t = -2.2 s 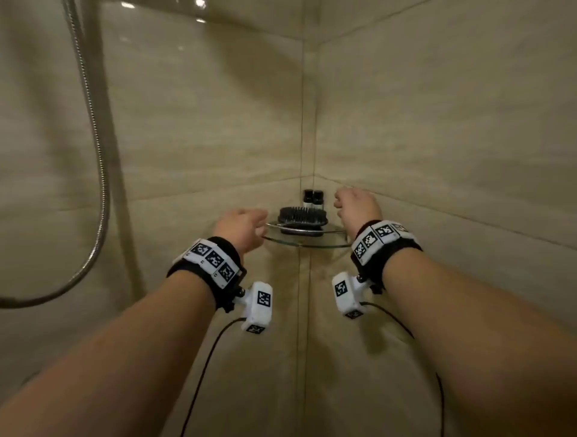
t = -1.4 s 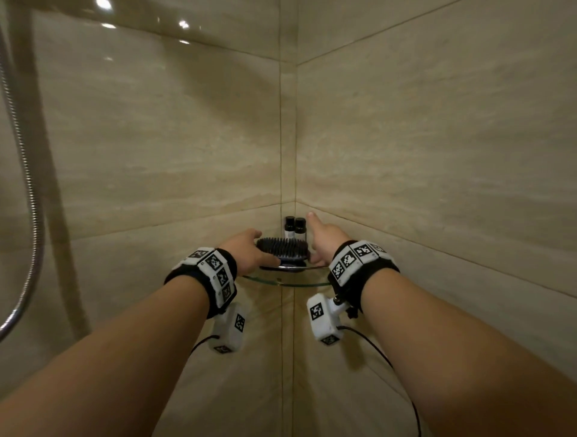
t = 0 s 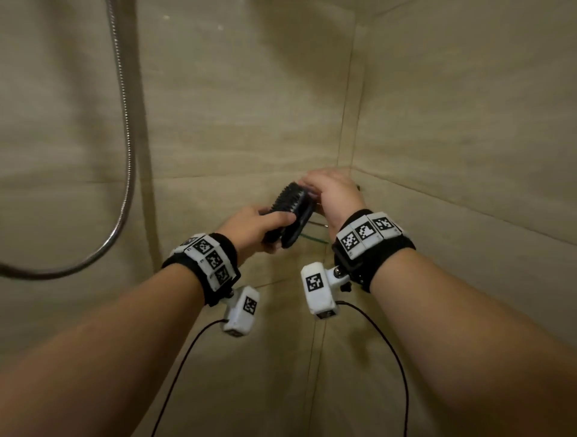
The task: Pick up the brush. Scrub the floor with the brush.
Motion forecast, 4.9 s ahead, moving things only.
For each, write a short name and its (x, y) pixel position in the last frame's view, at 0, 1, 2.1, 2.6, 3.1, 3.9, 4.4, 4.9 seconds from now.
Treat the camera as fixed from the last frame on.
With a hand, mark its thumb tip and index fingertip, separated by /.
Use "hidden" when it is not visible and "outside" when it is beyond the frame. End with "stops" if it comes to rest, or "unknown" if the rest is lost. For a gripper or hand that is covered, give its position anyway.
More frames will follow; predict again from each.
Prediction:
dark scrub brush with grey top: (290, 214) outside outside outside outside outside outside outside
left hand: (295, 220)/(288, 224) outside outside outside outside outside outside outside
right hand: (302, 177)/(303, 177) outside/(99, 430) outside outside outside outside outside outside

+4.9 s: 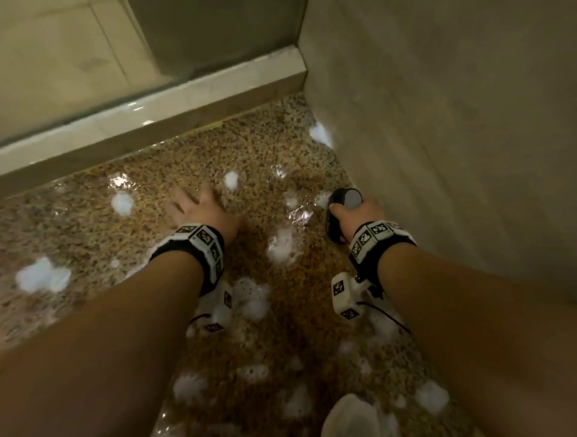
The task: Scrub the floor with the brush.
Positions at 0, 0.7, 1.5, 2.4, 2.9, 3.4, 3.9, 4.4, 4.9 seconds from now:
dark scrub brush with grey top: (343, 214) (335, 204) (319, 184) (295, 232) (254, 213) (279, 146) (247, 187) (262, 187) (322, 142)
left hand: (247, 213)/(207, 183) (249, 237)/(201, 177) (198, 191)/(157, 180) (201, 193)/(157, 181) (202, 194)/(156, 178) (221, 205)/(153, 177) (218, 201)/(154, 176) (280, 184)/(238, 164) (323, 153)/(315, 134)
right hand: (328, 201)/(356, 208) (323, 196)/(354, 193) (307, 182)/(336, 177) (285, 240)/(303, 221) (249, 221)/(268, 195) (268, 146)/(296, 131) (261, 168)/(265, 183) (292, 235)/(315, 190) (288, 240)/(317, 190)

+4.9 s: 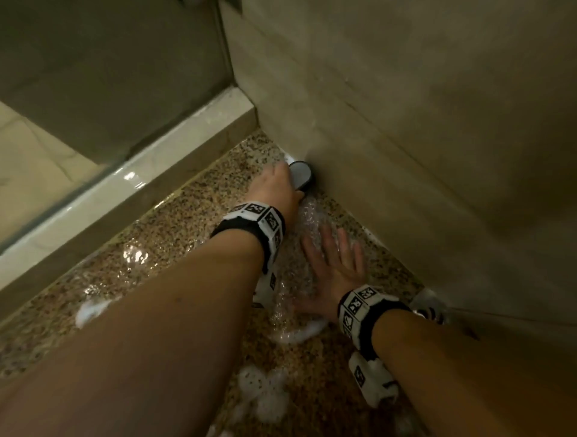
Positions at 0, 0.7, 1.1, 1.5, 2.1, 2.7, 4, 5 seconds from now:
dark scrub brush with grey top: (296, 178) (292, 173) (331, 208) (380, 255) (296, 215) (322, 249) (196, 193) (199, 191)
left hand: (300, 190)/(285, 171) (306, 184)/(285, 163) (340, 221)/(320, 198) (390, 272)/(369, 238) (306, 222)/(277, 199) (333, 258)/(307, 236) (207, 193)/(185, 192) (209, 194)/(185, 197)
right hand: (289, 304)/(307, 233) (290, 304)/(306, 234) (297, 305)/(325, 237) (403, 311)/(415, 276) (395, 317)/(403, 281) (369, 286)/(376, 252) (259, 249)/(277, 202) (259, 252)/(277, 202)

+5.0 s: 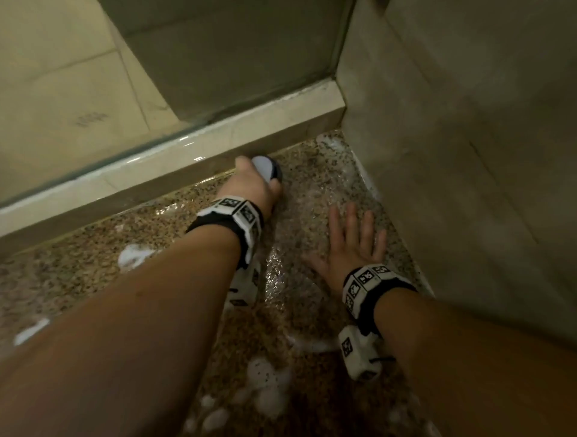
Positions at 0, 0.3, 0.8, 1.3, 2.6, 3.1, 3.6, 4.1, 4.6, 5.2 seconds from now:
dark scrub brush with grey top: (264, 174) (183, 214) (215, 246) (271, 298) (106, 231) (256, 199) (255, 171) (323, 141) (349, 156) (195, 212)
left hand: (273, 180)/(249, 175) (188, 214)/(158, 212) (218, 252)/(194, 242) (276, 309)/(252, 283) (118, 232)/(93, 237) (266, 203)/(234, 188) (267, 172)/(238, 166) (335, 143)/(306, 134) (355, 164)/(334, 142) (205, 212)/(173, 210)

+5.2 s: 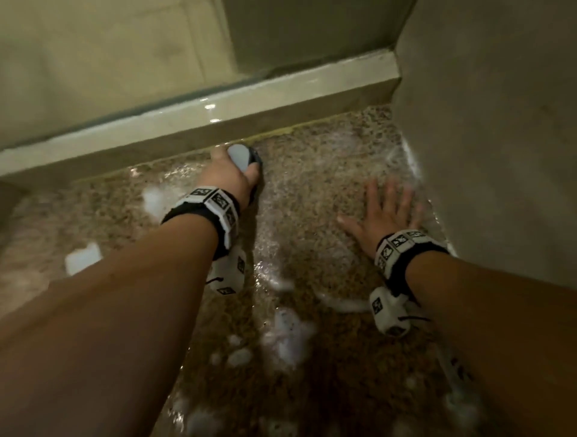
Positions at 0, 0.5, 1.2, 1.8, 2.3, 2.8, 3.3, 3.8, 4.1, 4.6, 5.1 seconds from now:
dark scrub brush with grey top: (242, 164) (107, 202) (129, 179) (143, 168) (233, 145) (124, 175) (155, 168) (257, 140) (203, 154) (72, 192) (87, 216)
left hand: (252, 164)/(221, 160) (118, 198)/(80, 199) (135, 176)/(115, 184) (160, 160)/(138, 174) (243, 155)/(225, 145) (133, 193)/(117, 163) (170, 177)/(150, 158) (268, 150)/(250, 126) (216, 160)/(196, 146) (79, 181)/(55, 191) (104, 210)/(86, 221)
right hand: (338, 217)/(372, 180) (235, 196)/(264, 158) (226, 206)/(262, 160) (225, 207)/(261, 161) (231, 206)/(262, 157) (224, 205)/(262, 160) (224, 206)/(262, 159) (229, 205)/(268, 162) (226, 203)/(264, 157) (224, 208)/(260, 161) (223, 208)/(260, 162)

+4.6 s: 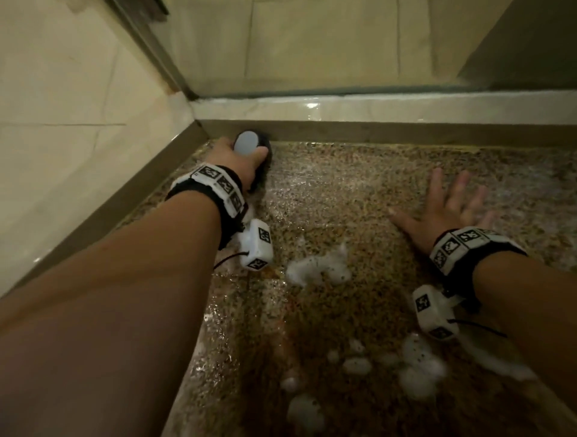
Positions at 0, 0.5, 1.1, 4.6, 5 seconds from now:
dark scrub brush with grey top: (250, 151) (261, 178) (156, 212) (176, 234) (194, 253)
left hand: (264, 143)/(233, 146) (279, 177)/(255, 181) (169, 208)/(136, 215) (188, 235)/(159, 238) (210, 255)/(174, 256)
right hand: (386, 211)/(434, 174) (386, 211)/(434, 175) (358, 204)/(431, 168) (369, 198)/(423, 170) (359, 209)/(433, 167)

